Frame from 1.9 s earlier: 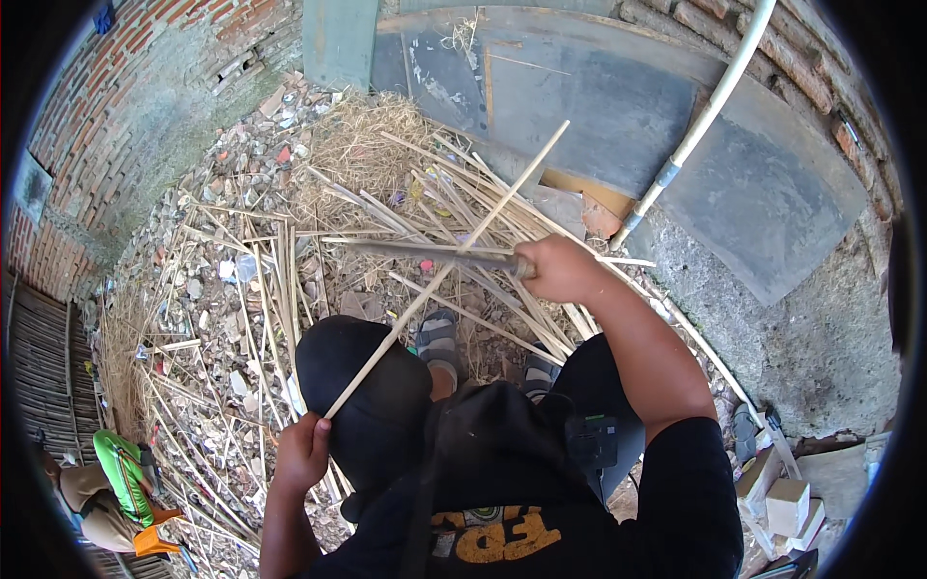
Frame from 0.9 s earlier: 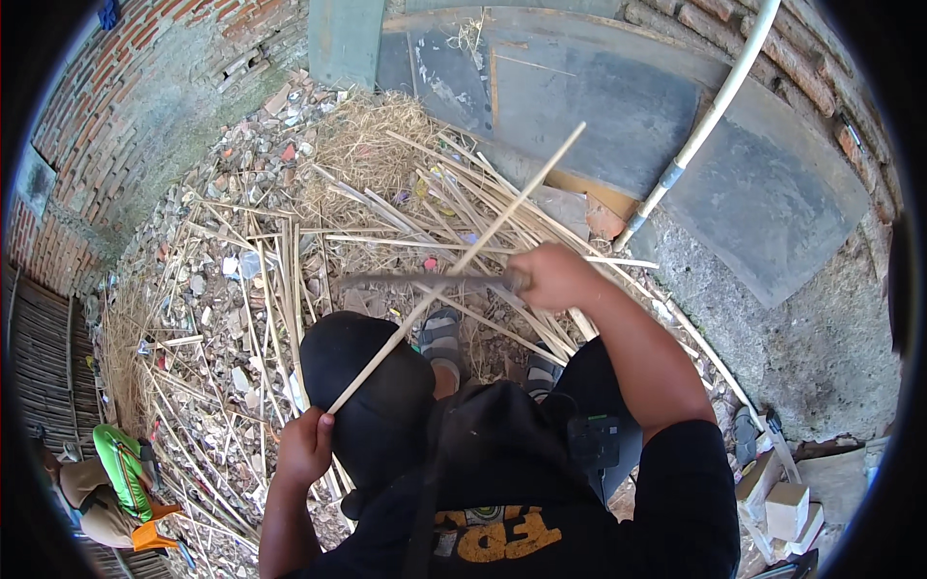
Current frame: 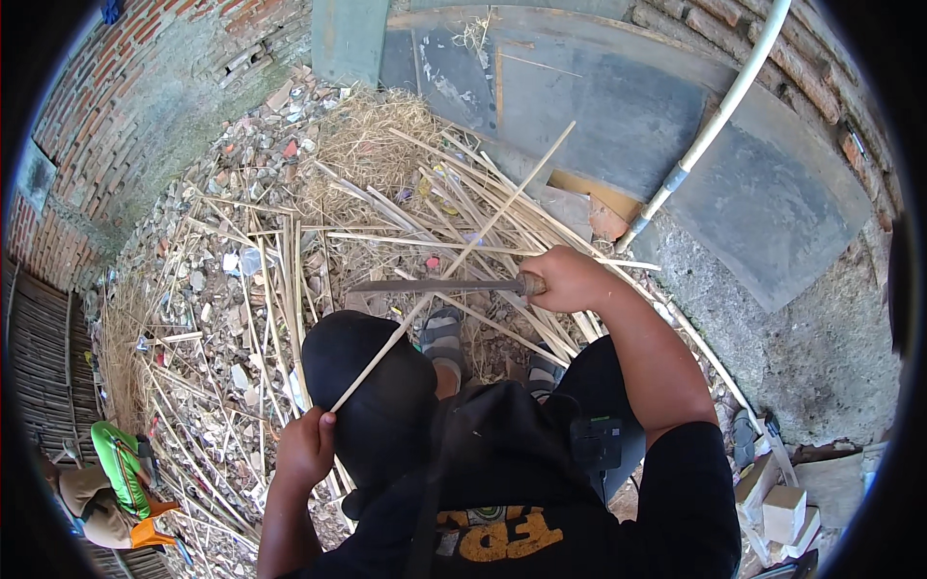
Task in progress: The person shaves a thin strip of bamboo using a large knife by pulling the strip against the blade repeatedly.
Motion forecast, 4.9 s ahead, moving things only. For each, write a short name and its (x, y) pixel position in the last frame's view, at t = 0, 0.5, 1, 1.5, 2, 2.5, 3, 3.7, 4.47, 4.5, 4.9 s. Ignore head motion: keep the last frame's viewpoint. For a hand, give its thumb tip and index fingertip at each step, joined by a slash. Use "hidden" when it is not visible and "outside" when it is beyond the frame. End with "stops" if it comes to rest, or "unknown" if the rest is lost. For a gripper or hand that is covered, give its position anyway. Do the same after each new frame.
thin bamboo strip: (449, 271) (445, 270) (452, 274) (461, 278) (468, 280) (455, 269) (463, 278) (466, 274) (459, 269) (458, 272) (454, 264)
large knife with wooden handle: (452, 285) (463, 248) (480, 237) (490, 229) (457, 274) (453, 247) (489, 212) (446, 283) (450, 261) (443, 277) (452, 252)
right hand: (532, 296)/(534, 283) (528, 281)/(528, 269) (542, 270)/(540, 259) (537, 271)/(541, 256) (525, 294)/(526, 275) (529, 276)/(529, 263) (545, 259)/(540, 246) (523, 286)/(526, 271) (530, 284)/(529, 270) (527, 290)/(525, 275) (530, 284)/(528, 265)

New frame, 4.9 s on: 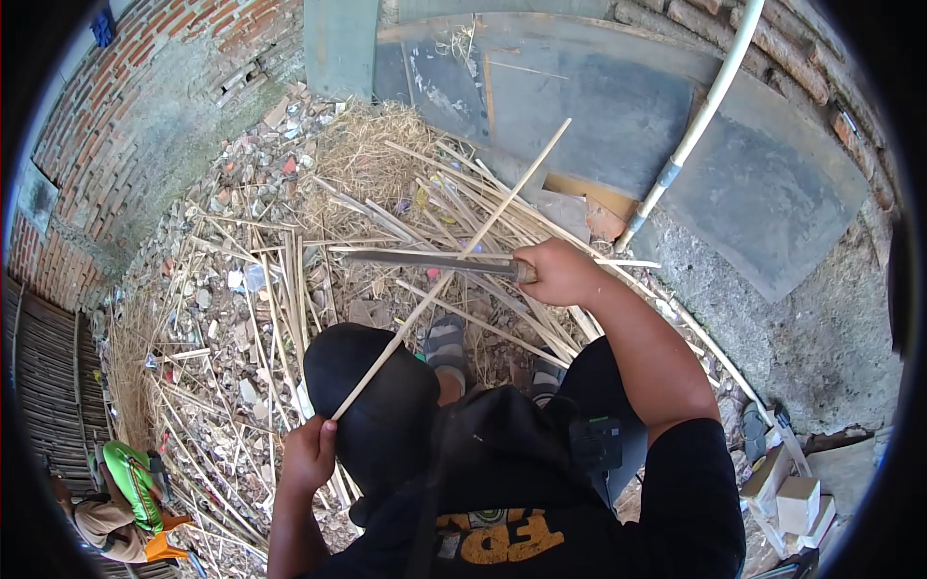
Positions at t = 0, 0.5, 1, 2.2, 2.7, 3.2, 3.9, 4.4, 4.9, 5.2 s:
thin bamboo strip: (449, 274) (451, 284) (455, 278) (445, 267) (432, 265) (451, 270) (463, 284) (460, 268) (451, 274) (456, 276)
large knife with wooden handle: (446, 262) (440, 292) (471, 244) (504, 216) (457, 259) (477, 239) (499, 224) (449, 256) (448, 274) (490, 234)
left hand: (331, 421)/(325, 441) (334, 424)/(328, 440) (334, 421)/(325, 440) (327, 415)/(324, 436) (325, 419)/(328, 439) (343, 417)/(339, 427) stops
right hand: (523, 290)/(521, 271) (518, 296)/(515, 282) (526, 275)/(526, 262) (539, 253)/(537, 239) (539, 275)/(534, 263) (524, 273)/(523, 259) (529, 264)/(528, 252) (525, 280)/(519, 266) (522, 283)/(517, 272) (531, 269)/(523, 257)

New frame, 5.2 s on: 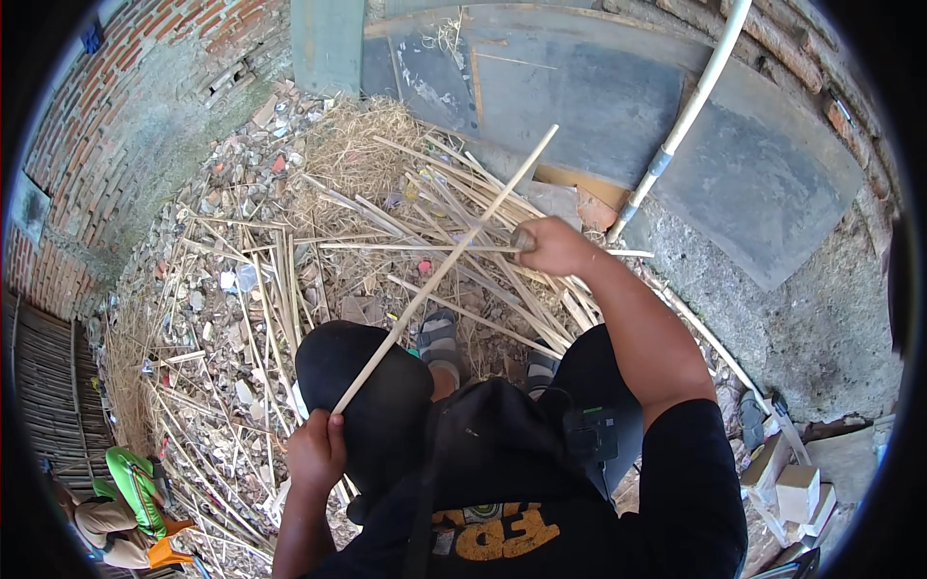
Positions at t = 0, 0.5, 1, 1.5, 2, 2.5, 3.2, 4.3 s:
large knife with wooden handle: (475, 226) (430, 264) (432, 269) (463, 235) (430, 262) (433, 262) (439, 245) (443, 229)
right hand: (517, 261)/(509, 248) (505, 275)/(502, 263) (508, 274)/(503, 262) (513, 262)/(513, 247) (507, 279)/(503, 262) (506, 281)/(507, 264) (517, 269)/(517, 253) (512, 260)/(511, 244)

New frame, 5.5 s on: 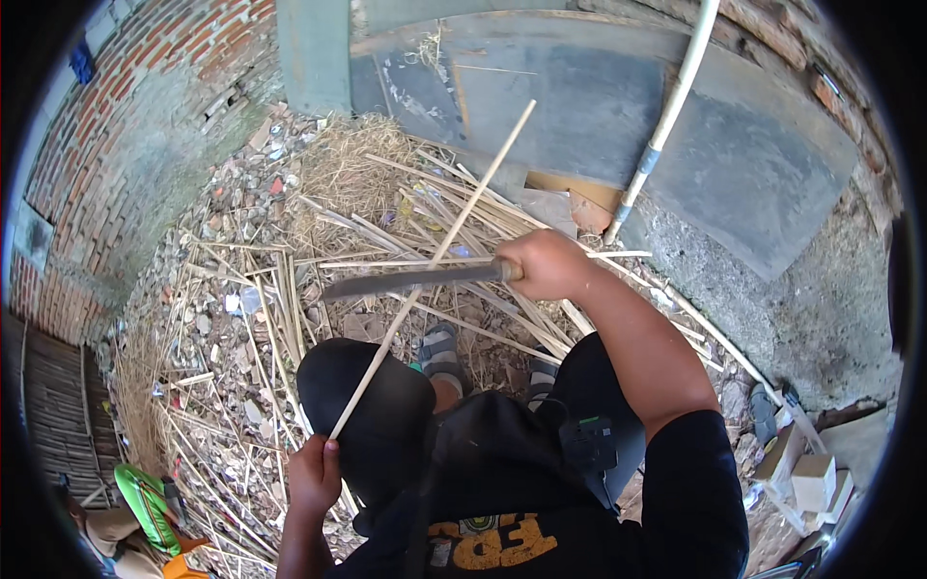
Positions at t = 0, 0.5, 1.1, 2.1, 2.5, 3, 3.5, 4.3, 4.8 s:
thin bamboo strip: (429, 272) (429, 281) (434, 286) (437, 291) (439, 292) (437, 288) (440, 294) (424, 286) (419, 293)
large knife with wooden handle: (429, 276) (414, 292) (417, 260) (441, 235) (444, 237) (408, 290) (469, 220) (434, 260) (418, 278)
left hand: (331, 441)/(332, 453) (332, 445)/(332, 461) (329, 441)/(330, 458) (332, 441)/(331, 456) (329, 440)/(331, 457) (330, 439)/(332, 456) (330, 438)/(332, 457) (334, 448)/(333, 460) (323, 460)/(335, 472)
right hand: (516, 278)/(506, 264) (503, 291)/(498, 276) (496, 281)/(491, 268) (509, 271)/(504, 258) (505, 271)/(502, 257) (498, 279)/(492, 267) (516, 255)/(515, 241) (520, 272)/(510, 256) (502, 284)/(499, 268)

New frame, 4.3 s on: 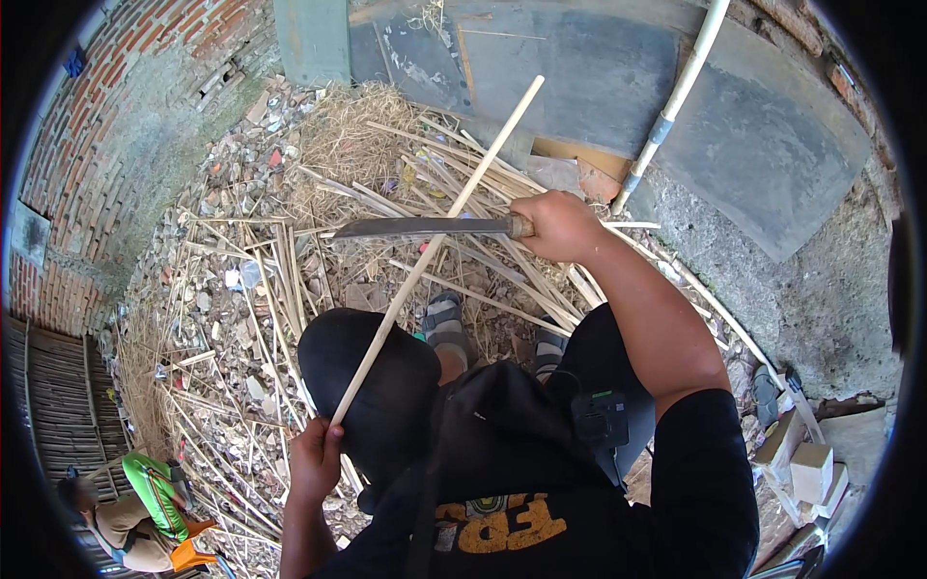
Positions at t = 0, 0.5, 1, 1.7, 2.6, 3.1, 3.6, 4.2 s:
thin bamboo strip: (429, 253) (424, 260) (421, 277) (417, 257) (435, 271) (429, 267) (415, 248) (422, 257)
large knife with wooden handle: (439, 226) (422, 244) (434, 214) (438, 209) (444, 196) (410, 260) (439, 200) (420, 232)
right hand: (529, 239)/(519, 222) (511, 251)/(508, 234) (498, 244)/(499, 230) (504, 244)/(501, 232) (511, 238)/(513, 225) (502, 251)/(502, 237) (513, 236)/(509, 225) (512, 244)/(503, 230)

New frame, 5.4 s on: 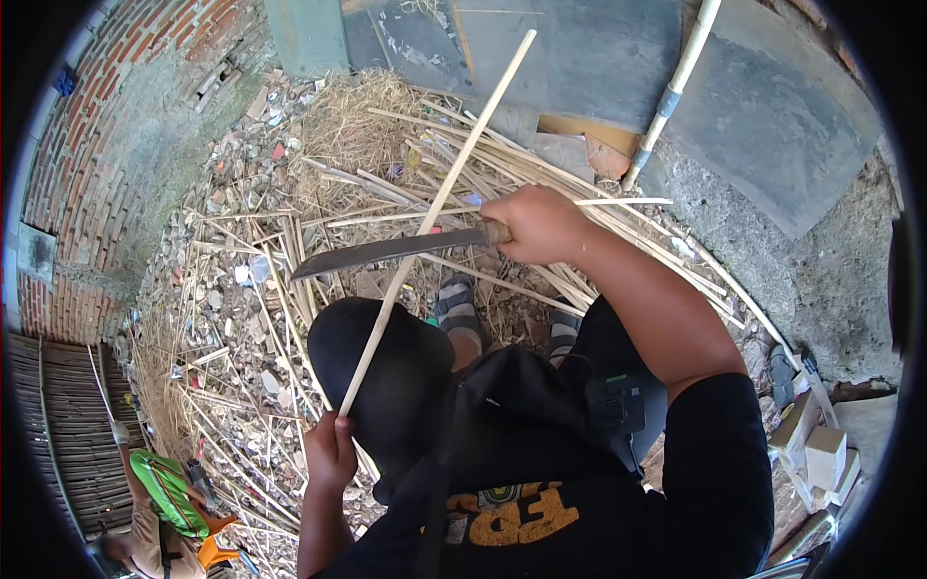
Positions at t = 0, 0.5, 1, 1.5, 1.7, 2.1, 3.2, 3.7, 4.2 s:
thin bamboo strip: (426, 224) (427, 227) (432, 204) (442, 198) (450, 191) (451, 192) (441, 176) (445, 240) (436, 245)
large knife with wooden handle: (408, 246) (433, 186) (414, 217) (422, 214) (427, 214) (411, 242) (393, 204) (421, 215) (411, 262)
left hand: (342, 415)/(346, 428) (346, 408)/(353, 420) (358, 399)/(362, 411) (354, 377)/(356, 385) (359, 373)/(359, 380) (361, 373)/(361, 378) (356, 371)/(358, 379) (362, 418)/(364, 427) (358, 421)/(361, 430)
right hand: (509, 235)/(503, 220) (510, 224)/(505, 208) (506, 235)/(502, 221) (516, 227)/(509, 210) (524, 223)/(517, 205) (510, 233)/(503, 219) (494, 229)/(487, 214) (509, 233)/(505, 221) (503, 251)/(500, 241)

